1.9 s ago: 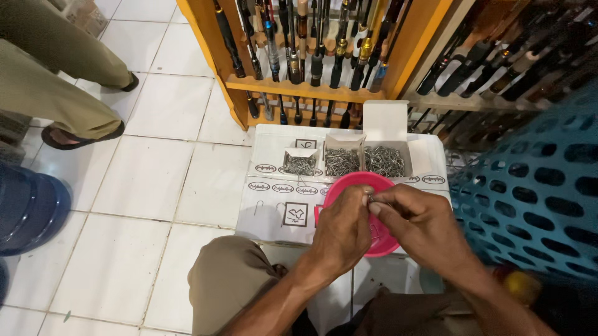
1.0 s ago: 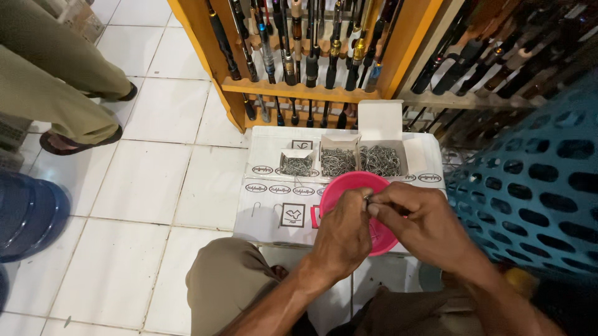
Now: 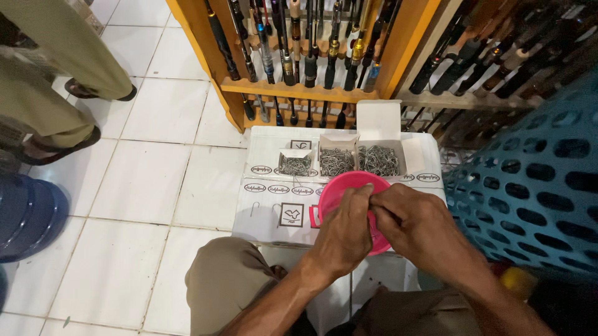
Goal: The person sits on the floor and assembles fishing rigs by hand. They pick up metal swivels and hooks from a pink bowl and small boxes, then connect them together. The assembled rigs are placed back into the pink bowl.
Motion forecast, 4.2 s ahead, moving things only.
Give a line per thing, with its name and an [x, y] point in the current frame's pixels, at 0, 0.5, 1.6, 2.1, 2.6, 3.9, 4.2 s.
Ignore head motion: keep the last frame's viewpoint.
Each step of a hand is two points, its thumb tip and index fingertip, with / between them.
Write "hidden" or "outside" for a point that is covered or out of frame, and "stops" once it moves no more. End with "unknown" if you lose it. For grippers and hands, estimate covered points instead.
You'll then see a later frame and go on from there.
small metal fishing hook: [365, 200] [366, 200] [374, 188] [370, 190] [362, 191] stops
left hand: [369, 214]/[369, 187] [359, 202]/[369, 187] [362, 196]/[371, 187] [363, 198]/[369, 188] [354, 199]/[355, 200] [364, 198]/[366, 197] [361, 197]/[363, 196]
right hand: [379, 211]/[374, 216] [369, 207]/[364, 211] [383, 194]/[376, 192] [378, 194]/[379, 199] [366, 197]/[374, 202] [371, 198]/[377, 212] [366, 196]/[370, 203]

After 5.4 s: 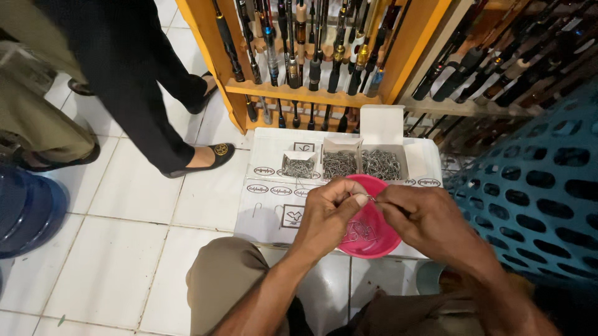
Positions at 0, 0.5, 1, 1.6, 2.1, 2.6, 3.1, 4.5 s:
small metal fishing hook: [371, 199] [372, 201] [371, 203] [373, 205] [369, 202] [368, 196] [370, 194] [343, 191]
left hand: [365, 198]/[370, 197] [365, 199]/[369, 199] [364, 202]/[368, 201] [366, 199]/[373, 198] [359, 196]/[368, 197] [356, 191]/[364, 192] [361, 192]/[370, 190] [341, 190]/[344, 192]
right hand: [378, 203]/[385, 217] [382, 210]/[397, 225] [382, 207]/[393, 223] [382, 215]/[390, 230] [376, 207]/[380, 223] [370, 206]/[365, 199] [376, 203]/[369, 202] [367, 223]/[363, 222]

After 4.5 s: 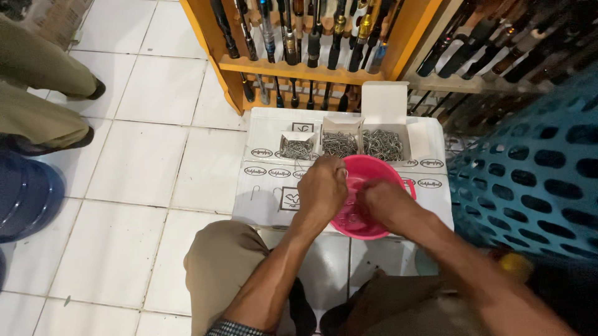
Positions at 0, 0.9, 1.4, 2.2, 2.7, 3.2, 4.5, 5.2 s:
silver fishing hook: hidden hidden [376, 188] [372, 185] [374, 192] [373, 193] [320, 175] hidden
left hand: [341, 171]/[344, 173] [332, 146]/[342, 156] [348, 166]/[356, 167] [358, 194]/[366, 195] [365, 197]/[372, 199] [366, 199]/[370, 201] [320, 171]/[327, 172] [289, 154]/[290, 154]
right hand: [367, 205]/[363, 204] [372, 208]/[367, 207] [377, 190]/[370, 189] [379, 182]/[374, 179] [384, 192]/[375, 186] [382, 198]/[375, 198] [350, 168]/[342, 168] [362, 186]/[363, 185]

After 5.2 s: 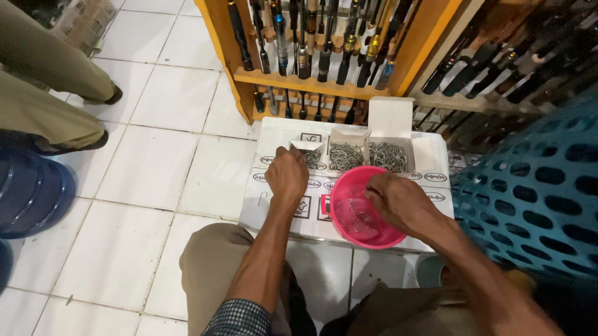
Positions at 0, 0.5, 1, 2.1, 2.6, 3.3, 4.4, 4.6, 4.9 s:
left hand: [299, 162]/[299, 161] [299, 158]/[300, 149] [323, 181]/[335, 175] [366, 209]/[371, 208] [364, 212]/[370, 208] [374, 212]/[380, 207] [306, 160]/[301, 166] [324, 170]/[316, 179] [333, 182]/[325, 187]
right hand: [369, 195]/[370, 194] [371, 215]/[364, 209] [362, 229]/[364, 222] [387, 210]/[375, 216] [393, 209]/[377, 208] [395, 204]/[387, 204] [368, 213]/[365, 215] [362, 216]/[358, 220] [359, 215]/[361, 218]

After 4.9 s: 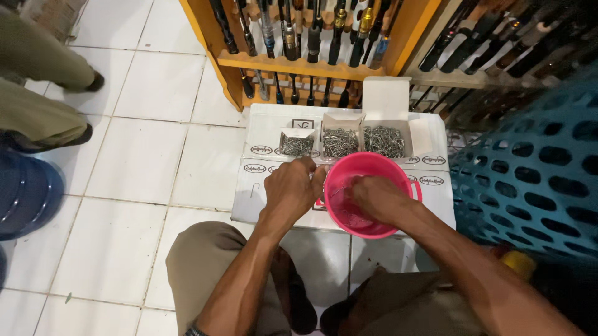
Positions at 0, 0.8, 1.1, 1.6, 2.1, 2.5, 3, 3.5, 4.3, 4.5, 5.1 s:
silver fishing hook: hidden [360, 200] [362, 191] [346, 189] [324, 180] hidden hidden hidden hidden hidden hidden
left hand: [325, 171]/[317, 175] [328, 176]/[325, 190] [345, 188]/[348, 199] [336, 195]/[341, 193] [322, 180]/[327, 181] [282, 149]/[287, 153] [288, 150]/[289, 155] [321, 166]/[315, 181] [320, 168]/[314, 184] [323, 167]/[318, 183] [361, 196]/[366, 197]
right hand: [354, 203]/[356, 206] [373, 203]/[369, 205] [382, 197]/[370, 200] [364, 193]/[350, 191] [348, 185]/[346, 190] [362, 179]/[367, 184] [367, 192]/[366, 193] [345, 211]/[345, 214] [357, 214]/[354, 214] [362, 211]/[356, 208] [377, 185]/[366, 173]

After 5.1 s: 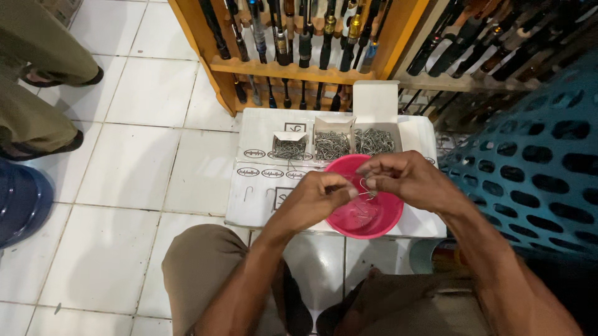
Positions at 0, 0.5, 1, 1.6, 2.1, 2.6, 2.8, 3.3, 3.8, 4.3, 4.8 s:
silver fishing hook: [363, 183] [371, 188] [367, 186] hidden hidden [355, 179] [351, 175] [354, 182] [333, 185] [342, 187] [343, 188]
left hand: [353, 197]/[358, 198] [358, 197]/[364, 199] [361, 184]/[365, 183] [282, 153]/[289, 156] [287, 147]/[289, 152] [349, 188]/[351, 186] [345, 185]/[348, 184] [352, 186]/[352, 186] [332, 158]/[345, 169] [323, 157]/[348, 165] [331, 162]/[346, 164]
right hand: [368, 186]/[358, 175] [375, 191]/[367, 186] [366, 176]/[367, 176] [370, 193]/[360, 193] [370, 187]/[364, 184] [360, 177]/[359, 172] [370, 165]/[360, 166] [358, 180]/[349, 174] [356, 175]/[352, 171] [338, 185]/[336, 193] [343, 188]/[342, 195]

